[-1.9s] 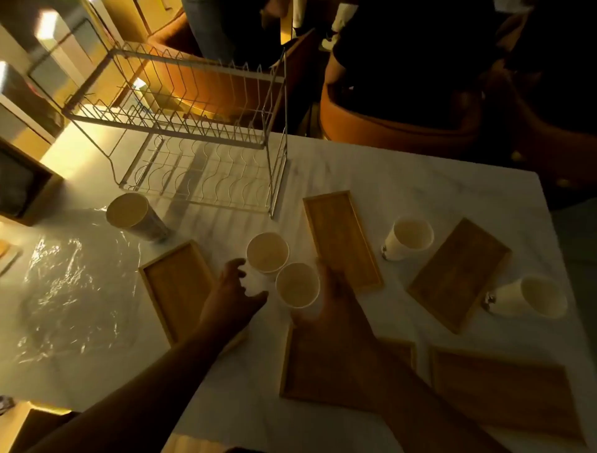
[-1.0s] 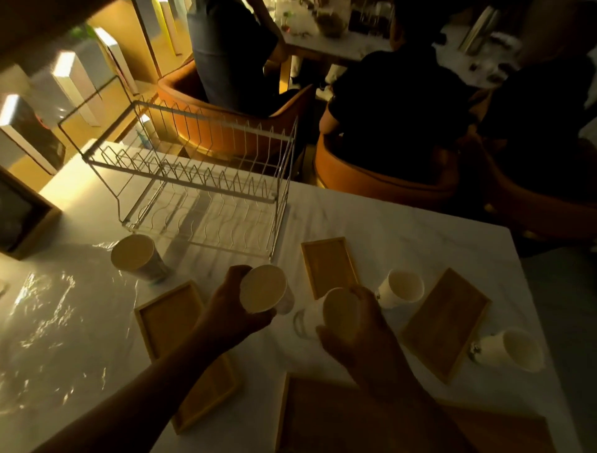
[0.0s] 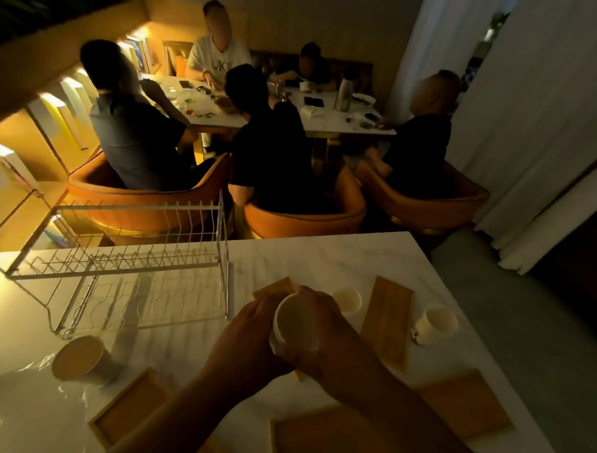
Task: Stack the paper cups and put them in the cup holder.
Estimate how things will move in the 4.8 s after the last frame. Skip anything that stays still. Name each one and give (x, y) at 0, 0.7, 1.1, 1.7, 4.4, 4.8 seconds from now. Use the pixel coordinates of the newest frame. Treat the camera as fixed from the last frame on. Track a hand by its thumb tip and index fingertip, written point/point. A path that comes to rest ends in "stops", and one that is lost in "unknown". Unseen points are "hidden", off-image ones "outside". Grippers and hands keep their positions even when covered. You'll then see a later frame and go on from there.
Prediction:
white paper cup: (278, 334) (299, 312) (316, 304) (361, 294) outside (45, 357)
white paper cup: (297, 323) (312, 302) (330, 295) hidden hidden hidden
white paper cup: (346, 302) (341, 298) (388, 253) (390, 284) hidden hidden
white paper cup: (85, 361) (85, 361) (85, 361) (85, 361) (16, 364) (14, 310)
left hand: (307, 360)/(296, 296) (324, 333)/(302, 284) (342, 323)/(318, 277) (398, 310)/(379, 265) outside (44, 368)/outside
right hand: (280, 351)/(295, 286) (336, 310)/(340, 279) (390, 261)/(404, 225) (389, 294)/(391, 252) outside/(12, 310) outside

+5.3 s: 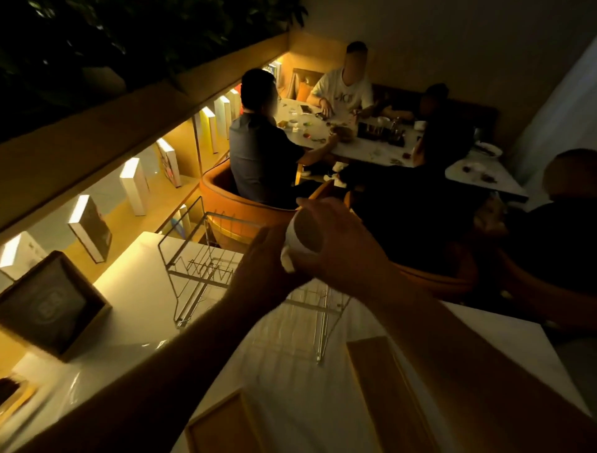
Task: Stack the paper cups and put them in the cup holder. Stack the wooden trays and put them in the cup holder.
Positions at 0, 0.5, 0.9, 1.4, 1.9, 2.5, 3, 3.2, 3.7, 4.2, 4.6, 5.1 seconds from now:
white paper cup: (292, 254) (314, 271) (312, 272) stops
white paper cup: (304, 234) (317, 242) (314, 241) (315, 239) (319, 237) stops
left hand: (318, 273)/(304, 231) (328, 272)/(316, 242) (321, 275)/(310, 245) (293, 302)/(280, 271) (325, 446)/(318, 413) outside outside outside outside outside outside outside
right hand: (286, 255)/(301, 198) (307, 252)/(318, 217) (304, 253)/(315, 216) (308, 258)/(318, 219) outside/(388, 431) outside outside outside outside outside outside outside

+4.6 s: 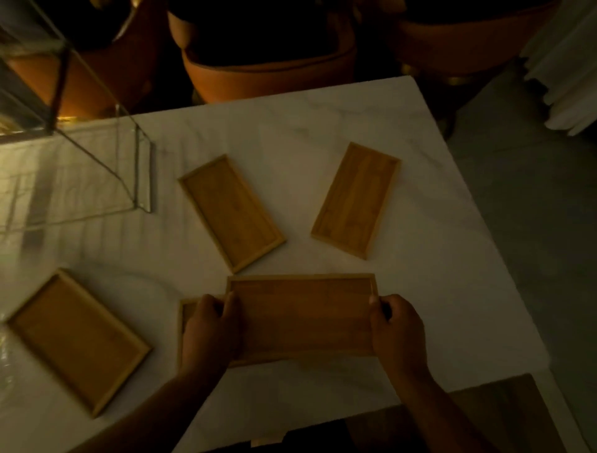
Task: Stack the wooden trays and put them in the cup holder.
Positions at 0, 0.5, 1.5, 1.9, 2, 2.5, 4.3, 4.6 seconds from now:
rectangular wooden tray: (302, 318) (236, 331) (218, 317) (210, 307) (207, 307) (150, 295) stops
rectangular wooden tray: (78, 341) (78, 341) (78, 341) (78, 341) (78, 341) (78, 341) (220, 329) (236, 317)
left hand: (231, 291)/(225, 313) (173, 326)/(165, 342) (173, 314)/(166, 321) (171, 308)/(165, 314) (171, 305)/(164, 313) (114, 302)/(101, 285) unknown
right hand: (374, 296)/(373, 308) (309, 301)/(314, 312) (303, 292)/(308, 296) (300, 283)/(306, 282) (300, 283)/(307, 282) (203, 331)/(207, 339) (285, 296)/(293, 307) (300, 286)/(308, 294)

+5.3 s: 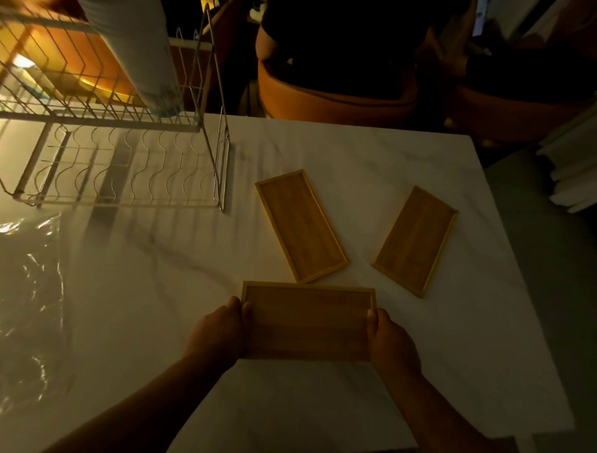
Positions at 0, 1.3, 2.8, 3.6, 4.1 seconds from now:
rectangular wooden tray: (301, 226) (297, 210) (313, 322) stops
left hand: (249, 302)/(239, 315) (277, 194)/(263, 179) (247, 295)/(237, 310) (253, 295)/(239, 313) (251, 296)/(241, 315)
right hand: (369, 310)/(371, 319) (341, 240)/(344, 241) (379, 307)/(382, 318) (373, 309)/(378, 324) (379, 302)/(382, 305)

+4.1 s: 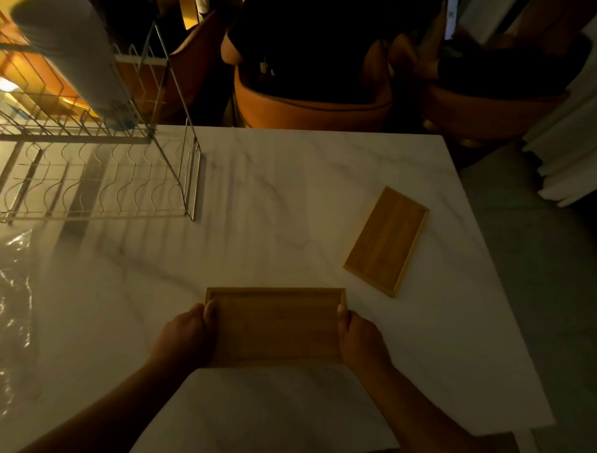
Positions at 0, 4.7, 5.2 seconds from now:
rectangular wooden tray: (386, 241) (276, 329) (280, 318)
right hand: (341, 304)/(348, 307) (334, 307)/(337, 312) unknown

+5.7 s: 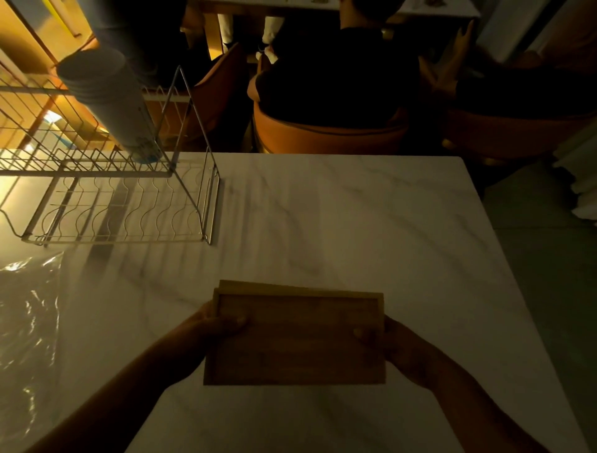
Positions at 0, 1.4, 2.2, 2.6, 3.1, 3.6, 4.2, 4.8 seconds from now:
rectangular wooden tray: (297, 336) (304, 322) (300, 308) (273, 297) (305, 307) (305, 304) (301, 302) (341, 287)
left hand: (247, 322)/(245, 296) (251, 348)/(240, 288) (247, 332)/(226, 281) (265, 309)/(267, 267) (292, 333)/(277, 276) (287, 332)/(279, 277) (294, 325)/(288, 302) (327, 293)/(318, 259)
right hand: (352, 335)/(347, 312) (356, 344)/(372, 278) (291, 323)/(301, 270) (290, 317)/(305, 261) (321, 314)/(316, 292) (335, 288)/(319, 293) (317, 325)/(328, 274) (360, 302)/(357, 268)

